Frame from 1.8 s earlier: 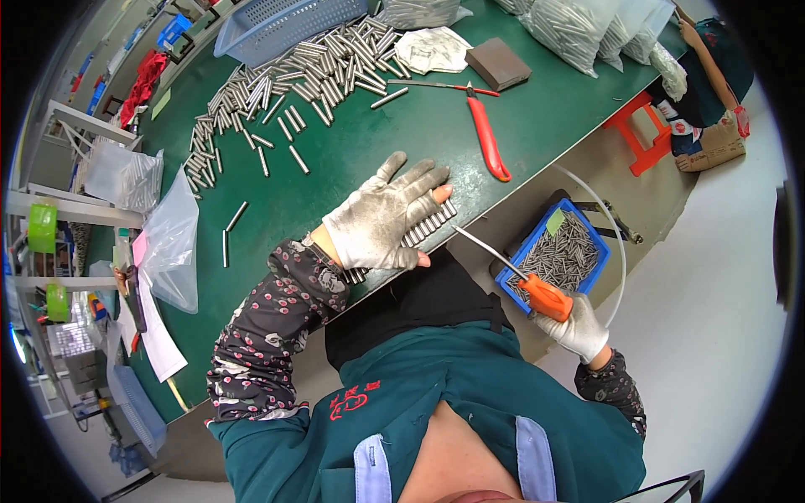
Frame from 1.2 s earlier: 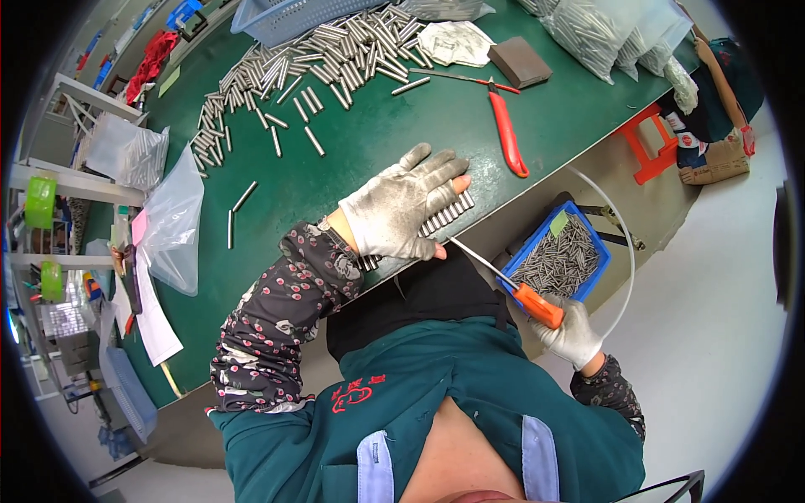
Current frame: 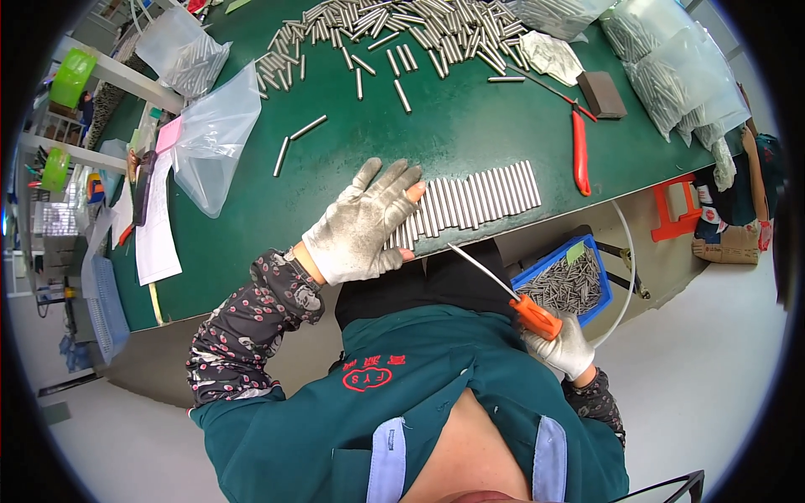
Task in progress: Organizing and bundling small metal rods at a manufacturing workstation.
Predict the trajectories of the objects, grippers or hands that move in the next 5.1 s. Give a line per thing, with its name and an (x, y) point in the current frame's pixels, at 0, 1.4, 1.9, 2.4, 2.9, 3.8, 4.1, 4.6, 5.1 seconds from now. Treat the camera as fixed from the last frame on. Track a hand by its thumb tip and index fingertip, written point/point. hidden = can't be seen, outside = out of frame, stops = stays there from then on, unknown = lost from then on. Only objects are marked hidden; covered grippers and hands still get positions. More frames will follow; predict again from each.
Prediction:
orange air blow gun: (535, 316) (545, 307) (524, 323) (515, 312) (527, 309) (624, 102) (628, 109) (639, 106) (639, 106)
bunch of metal rods: (459, 205) (474, 201) (468, 203) (451, 207) (453, 208) (432, 217) (432, 217) (443, 214) (450, 210)
left hand: (414, 272)/(424, 183) (439, 281)/(458, 193) (437, 279)/(454, 189) (392, 280)/(402, 204) (390, 286)/(398, 201) unknown
right hand: (520, 336)/(521, 316) (527, 334)/(528, 323) (518, 340)/(517, 325) (510, 336)/(508, 317) (521, 329)/(520, 312) (630, 115)/(632, 101) (652, 126)/(649, 107) (546, 214)/(539, 188) (519, 253)/(524, 210)

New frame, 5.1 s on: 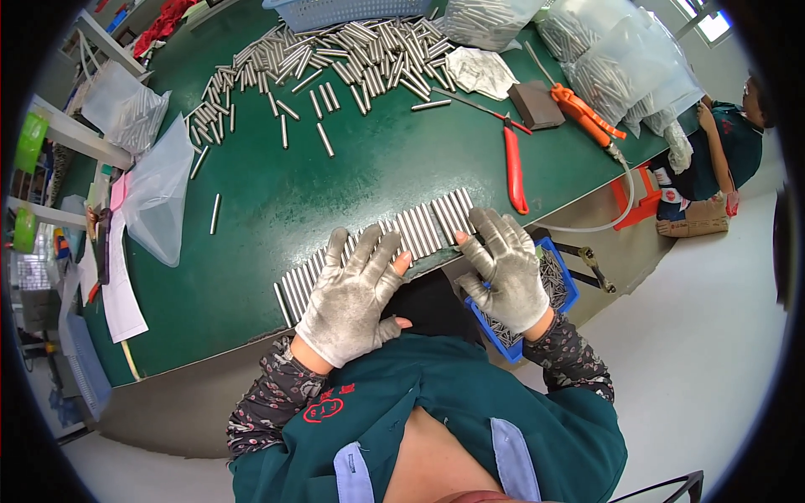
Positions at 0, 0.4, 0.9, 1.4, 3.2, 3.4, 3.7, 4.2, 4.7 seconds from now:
bunch of metal rods: (392, 241) (395, 238) (392, 238) (390, 245) (367, 257) (364, 255) (358, 258) stops
single metal rod: hidden hidden hidden hidden hidden (322, 285) (301, 266) (332, 186) (334, 196)
left hand: (403, 329)/(405, 256) (419, 325)/(423, 249) (423, 325)/(434, 254) (339, 331)/(298, 266) (333, 326)/(306, 260) (327, 321)/(308, 265) (326, 299)/(278, 224) (335, 209)/(320, 160) (332, 190)/(331, 186)
right hand: (463, 279)/(461, 237) (468, 272)/(467, 234) (469, 271)/(475, 231) (476, 267)/(476, 227) (467, 239)/(464, 201) (464, 237)/(461, 201) (451, 234)/(452, 191) (341, 208)/(349, 220) (338, 203)/(352, 203)

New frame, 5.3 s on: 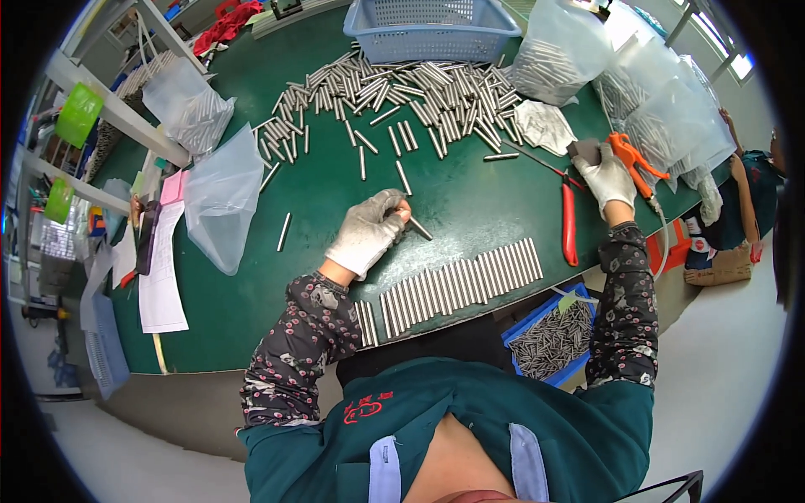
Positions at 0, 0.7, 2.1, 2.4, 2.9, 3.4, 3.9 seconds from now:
brown sanding block: (585, 153) (445, 210) (518, 184) (429, 231) (434, 231) (443, 227) (450, 237)
right hand: (578, 159)/(599, 146) (445, 238)/(441, 197) (521, 198)/(525, 157) (443, 239)/(441, 202) (442, 237)/(442, 210) (443, 240)/(453, 222) (451, 250)/(452, 223)

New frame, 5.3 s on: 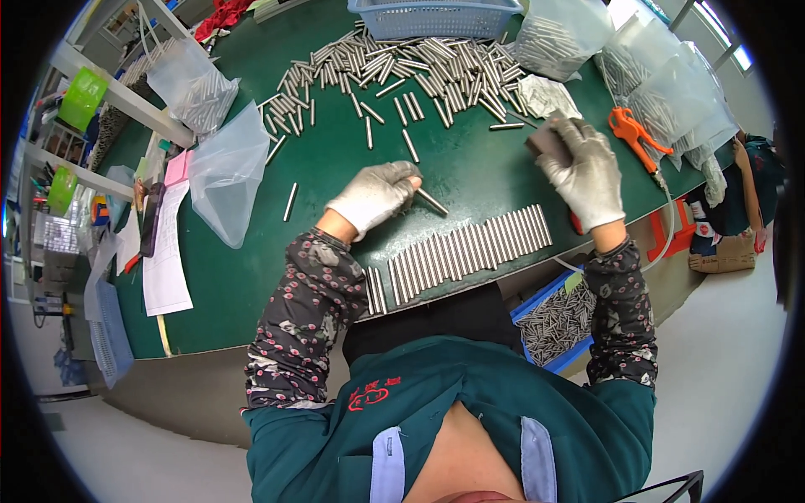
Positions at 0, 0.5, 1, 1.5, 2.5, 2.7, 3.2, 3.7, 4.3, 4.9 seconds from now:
bunch of metal rods: (463, 251) (463, 251) (463, 251) (447, 256) (425, 259) (423, 258) (422, 269) (417, 331) (413, 344) (361, 327)
brown sanding block: (548, 141) (589, 150) stops
single metal rod: (431, 201) (375, 278) (380, 286) hidden hidden hidden hidden hidden hidden hidden
left hand: (415, 180)/(413, 178) (378, 251)/(359, 264) (363, 282)/(344, 256) (373, 319)/(362, 278) (425, 295)/(420, 254) (406, 291)/(407, 253) (416, 346)/(413, 325) (403, 310)/(442, 282) (431, 360)/(439, 316) (379, 345)/(380, 287)
right hand: (547, 158)/(554, 122) (584, 158)/(600, 127) (518, 222)/(523, 179) (515, 230)/(510, 189) (419, 274)/(408, 239) (408, 273)/(402, 232) (417, 287)/(409, 263) (415, 338)/(400, 296) (474, 333)/(426, 302) (448, 328)/(441, 323)

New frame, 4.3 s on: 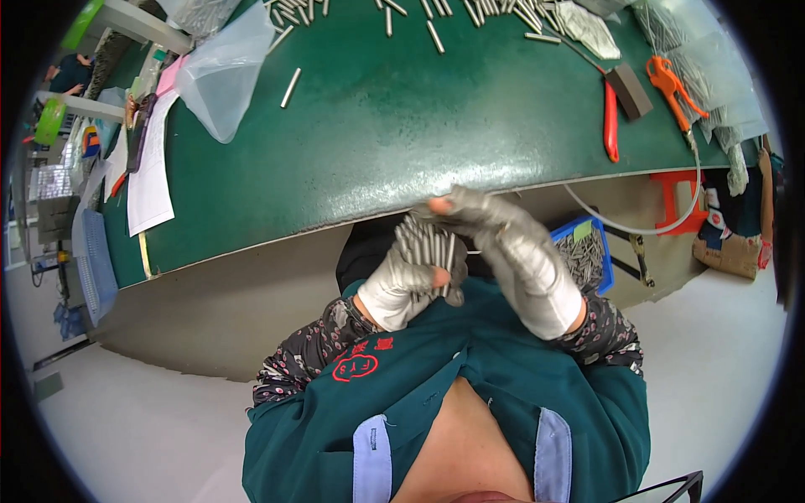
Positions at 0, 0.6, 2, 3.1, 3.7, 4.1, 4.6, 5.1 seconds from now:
bunch of metal rods: (425, 251) (364, 219) (377, 101) (396, 101) (405, 103) (405, 101) (403, 99) (396, 102)
left hand: (443, 278)/(453, 229) (382, 252)/(388, 185) (411, 141)/(393, 87) (422, 143)/(396, 56) (427, 135)/(399, 52) (425, 137)/(410, 57) (427, 135)/(416, 61) (424, 136)/(410, 83)
right hand: (510, 234)/(444, 202) (455, 253)/(448, 246) (448, 151)/(441, 134) (424, 126)/(418, 105) (434, 124)/(425, 104) (434, 115)/(432, 101) (441, 104)/(441, 92) (425, 121)/(418, 101)

